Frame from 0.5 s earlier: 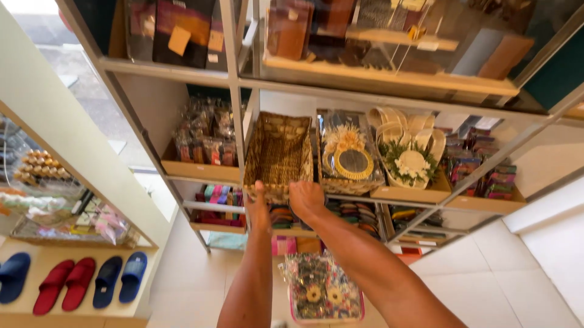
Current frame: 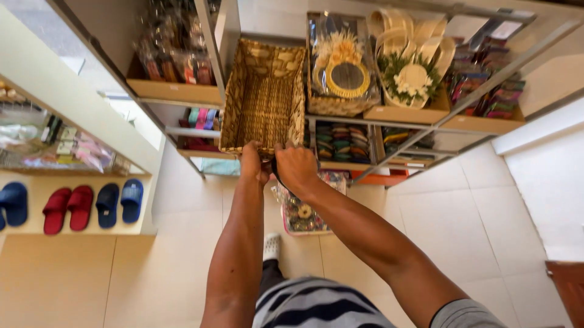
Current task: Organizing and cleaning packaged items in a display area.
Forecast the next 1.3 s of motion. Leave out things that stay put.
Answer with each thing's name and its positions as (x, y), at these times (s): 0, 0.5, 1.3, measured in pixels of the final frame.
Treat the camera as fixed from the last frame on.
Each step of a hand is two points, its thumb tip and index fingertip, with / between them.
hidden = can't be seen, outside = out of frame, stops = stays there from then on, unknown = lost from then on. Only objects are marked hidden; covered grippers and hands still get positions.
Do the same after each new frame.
rectangular woven wicker basket: (266, 98) (262, 158) (302, 169)
dark cleaning cloth: (276, 170) (341, 214) (274, 196)
left hand: (258, 140)/(263, 143) (253, 214)/(258, 212) (270, 223)/(270, 213)
right hand: (282, 156)/(282, 152) (352, 186)/(349, 189) (302, 207)/(284, 199)

